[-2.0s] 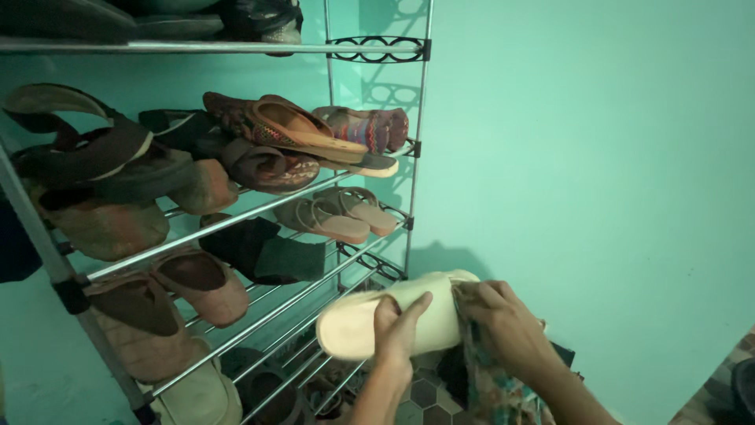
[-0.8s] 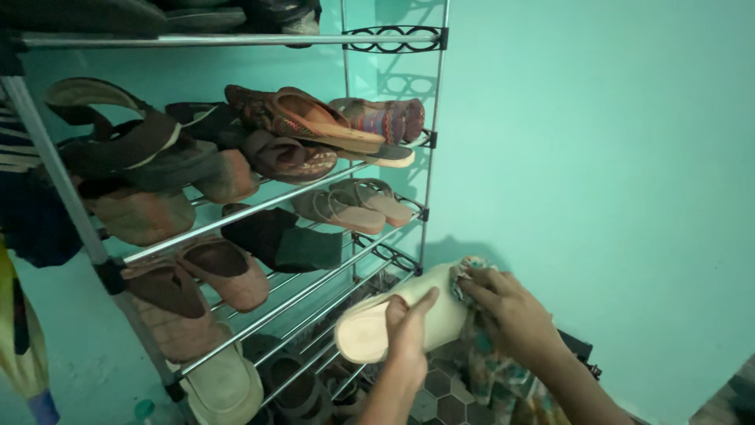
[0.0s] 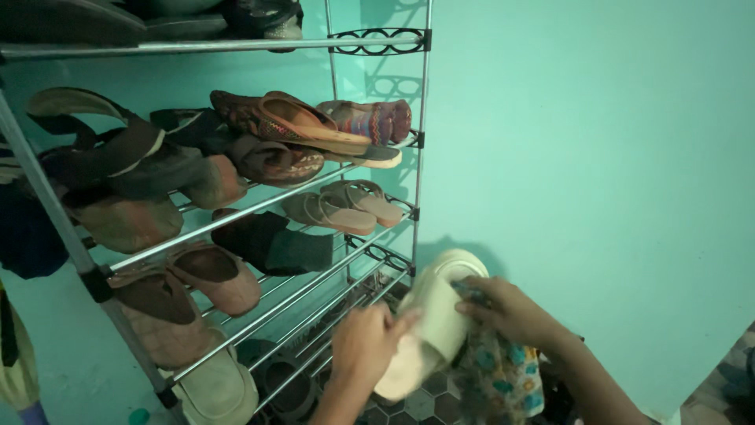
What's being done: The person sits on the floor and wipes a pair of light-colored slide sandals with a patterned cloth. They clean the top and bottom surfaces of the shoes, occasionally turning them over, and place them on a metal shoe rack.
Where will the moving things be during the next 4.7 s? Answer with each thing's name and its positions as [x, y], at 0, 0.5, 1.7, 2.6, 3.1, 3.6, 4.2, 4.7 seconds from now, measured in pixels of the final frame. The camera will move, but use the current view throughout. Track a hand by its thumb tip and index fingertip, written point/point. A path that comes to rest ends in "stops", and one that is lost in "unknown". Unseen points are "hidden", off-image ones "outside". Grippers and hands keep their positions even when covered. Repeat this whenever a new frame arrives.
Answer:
cream slide sandal: [433, 321] [438, 339] [420, 291] [393, 296] [412, 318] [411, 323] [397, 319] [408, 338]
floral patterned cloth: [500, 368] [500, 380] [501, 332] [484, 363] [493, 337] [487, 376] [449, 308] [452, 389]
left hand: [419, 331]/[401, 326] [447, 353]/[425, 279] [389, 273]/[387, 301] [369, 270]/[358, 291] [388, 274]/[378, 297] [386, 278]/[376, 301] [385, 274]/[375, 297] [384, 269]/[388, 286]
right hand: [456, 305]/[453, 291] [452, 321]/[436, 305] [443, 342]/[428, 313] [489, 308]/[474, 286] [439, 317]/[424, 281] [446, 324]/[428, 291] [431, 338]/[408, 307] [431, 304]/[420, 271]

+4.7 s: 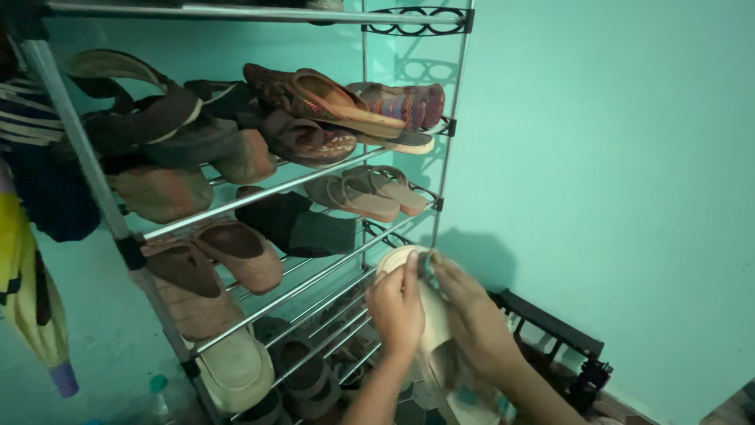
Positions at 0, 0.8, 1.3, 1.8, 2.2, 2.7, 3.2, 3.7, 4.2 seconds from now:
cream slide sandal: [434, 328] [433, 311] [430, 314] [447, 337] [435, 323] [411, 299] [441, 301] [418, 301] [426, 291]
floral patterned cloth: [478, 384] [515, 380] [480, 349] [500, 342] [480, 344] [472, 360] [550, 334] [484, 291] [478, 324]
left hand: [414, 257]/[415, 274] [396, 247]/[391, 281] [408, 249]/[397, 277] [460, 295]/[451, 298] [446, 279]/[436, 293] [390, 253]/[389, 268] [429, 270]/[413, 280] [404, 264]/[418, 271] [409, 260]/[409, 266]
right hand: [460, 296]/[450, 262] [516, 335]/[493, 310] [462, 292]/[453, 269] [470, 290]/[448, 261] [480, 291]/[470, 262] [471, 333]/[460, 309] [492, 306]/[472, 268] [452, 332]/[431, 302] [476, 301]/[465, 269]

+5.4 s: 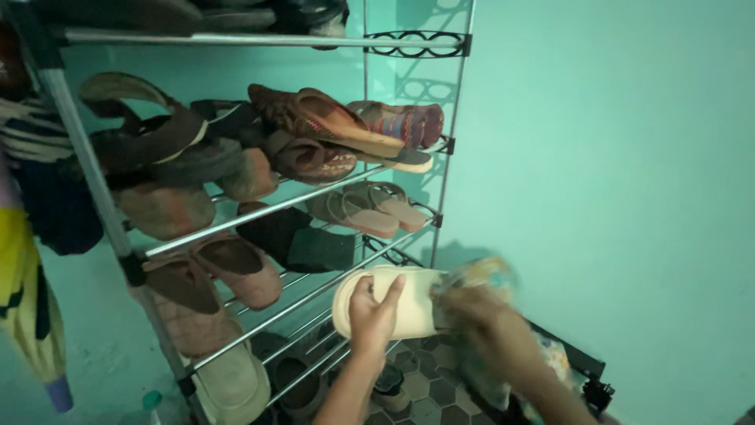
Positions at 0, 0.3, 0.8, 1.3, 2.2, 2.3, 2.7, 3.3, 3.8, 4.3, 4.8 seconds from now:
cream slide sandal: [415, 303] [421, 302] [418, 295] [422, 293] [424, 285] [427, 287] [432, 287] [426, 285] [428, 296] [426, 299] [422, 303]
floral patterned cloth: [490, 325] [476, 355] [470, 351] [505, 352] [497, 370] [503, 355] [501, 359] [493, 362] [505, 373] [500, 377] [503, 393]
left hand: [401, 279]/[392, 280] [404, 279]/[399, 280] [400, 275]/[395, 273] [418, 283]/[410, 268] [441, 290]/[423, 277] [444, 294]/[426, 281] [445, 291]/[427, 276] [439, 289]/[422, 275] [449, 299]/[428, 280] [449, 300]/[429, 282] [449, 307]/[429, 287]
right hand: [472, 321]/[454, 302] [479, 311]/[469, 292] [465, 313]/[460, 295] [517, 285]/[513, 269] [510, 309]/[497, 281] [510, 296]/[497, 264] [514, 304]/[506, 280] [510, 305]/[494, 275] [503, 297]/[493, 268] [499, 299]/[491, 273] [497, 314]/[479, 285]

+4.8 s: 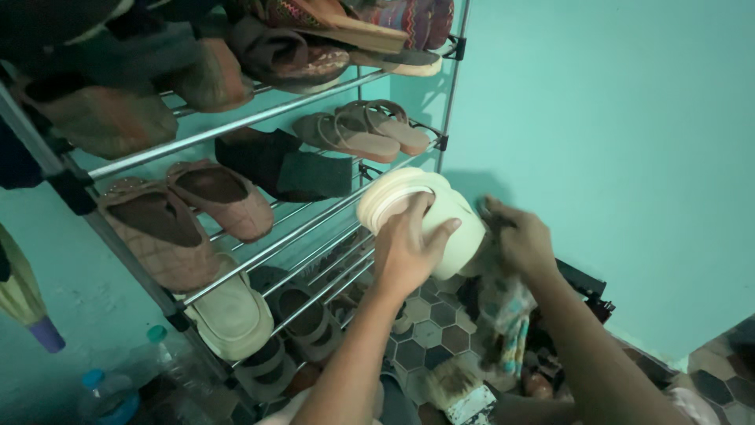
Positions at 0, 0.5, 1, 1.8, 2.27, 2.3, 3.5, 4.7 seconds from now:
cream slide sandal: [426, 220] [422, 222] [423, 230] [392, 237] [397, 234] [397, 235] [410, 234] [417, 226]
floral patterned cloth: [507, 307] [487, 299] [493, 301] [434, 204] [429, 288] [431, 288] [433, 288] [451, 295]
left hand: [457, 222]/[434, 202] [455, 224]/[432, 203] [455, 230]/[432, 211] [360, 193]/[405, 201] [370, 190]/[408, 200] [369, 191]/[408, 201] [358, 194]/[406, 198] [388, 203]/[401, 211]
right hand: [505, 230]/[486, 201] [488, 224]/[474, 200] [496, 230]/[474, 201] [407, 241]/[392, 211] [441, 209]/[438, 181] [440, 208]/[437, 179] [437, 251]/[414, 213] [445, 213]/[447, 197]

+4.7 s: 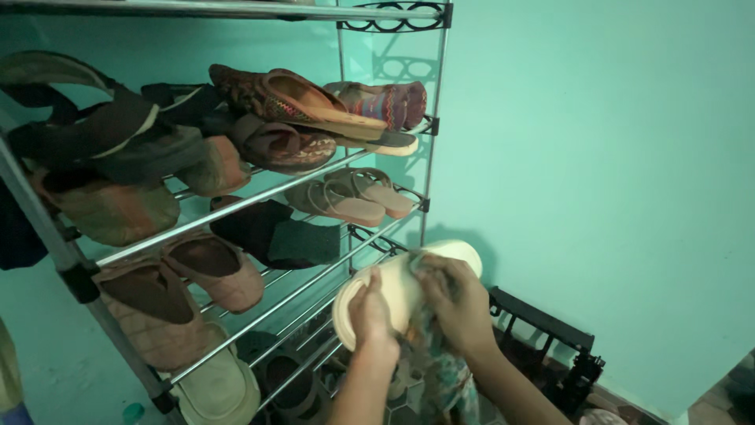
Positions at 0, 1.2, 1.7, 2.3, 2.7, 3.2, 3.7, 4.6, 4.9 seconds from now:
cream slide sandal: [405, 290] [417, 299] [417, 306] [419, 301] [404, 305] [412, 302] [408, 295] [401, 297] [405, 289]
floral patterned cloth: [439, 360] [498, 387] [451, 365] [454, 361] [445, 372] [444, 367] [440, 348] [444, 362] [439, 354]
left hand: [376, 270]/[389, 276] [375, 274]/[388, 279] [385, 277]/[400, 283] [391, 275]/[404, 282] [372, 280]/[397, 283] [384, 278]/[399, 281] [393, 276]/[401, 279] [371, 274]/[392, 279] [398, 274]/[401, 293]
right hand: [428, 280]/[429, 264] [479, 363]/[466, 347] [432, 289]/[433, 287] [440, 278]/[443, 282] [422, 321]/[435, 302] [427, 281]/[434, 284] [441, 266]/[443, 281] [428, 306]/[439, 291] [445, 274]/[449, 287]

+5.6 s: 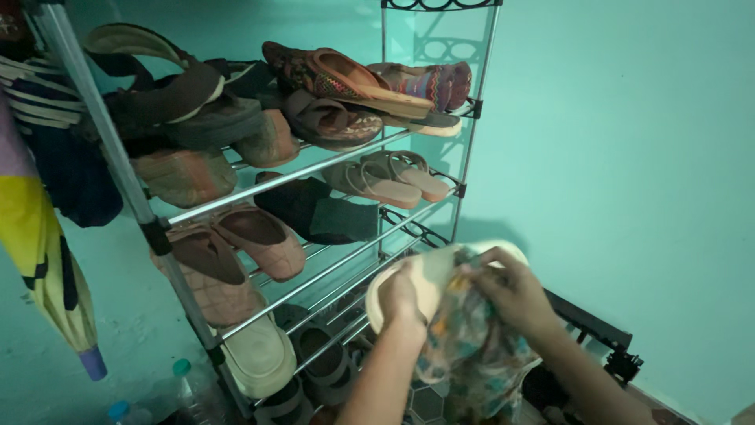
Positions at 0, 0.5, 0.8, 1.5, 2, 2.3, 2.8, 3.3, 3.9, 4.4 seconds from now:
cream slide sandal: [439, 279] [456, 295] [434, 292] [448, 294] [443, 284] [419, 283] [431, 287] [424, 299] stops
floral patterned cloth: [470, 345] [499, 337] [477, 343] [486, 334] [472, 319] [461, 340] [462, 340] [476, 345] stops
left hand: [409, 257]/[426, 264] [442, 264]/[449, 276] [418, 263]/[427, 275] [435, 263]/[441, 278] [427, 258]/[436, 266] [405, 259]/[414, 269] [406, 264]/[422, 264] [411, 268]/[425, 271] [416, 270]/[425, 274] [421, 268]/[430, 273]
right hand: [474, 275]/[475, 267] [502, 260]/[497, 266] [473, 279]/[476, 271] [492, 265]/[492, 268] [487, 257]/[489, 252] [448, 291]/[466, 263] [468, 279]/[466, 258] [467, 277]/[463, 260] [470, 288]/[465, 271] [476, 279]/[475, 262]

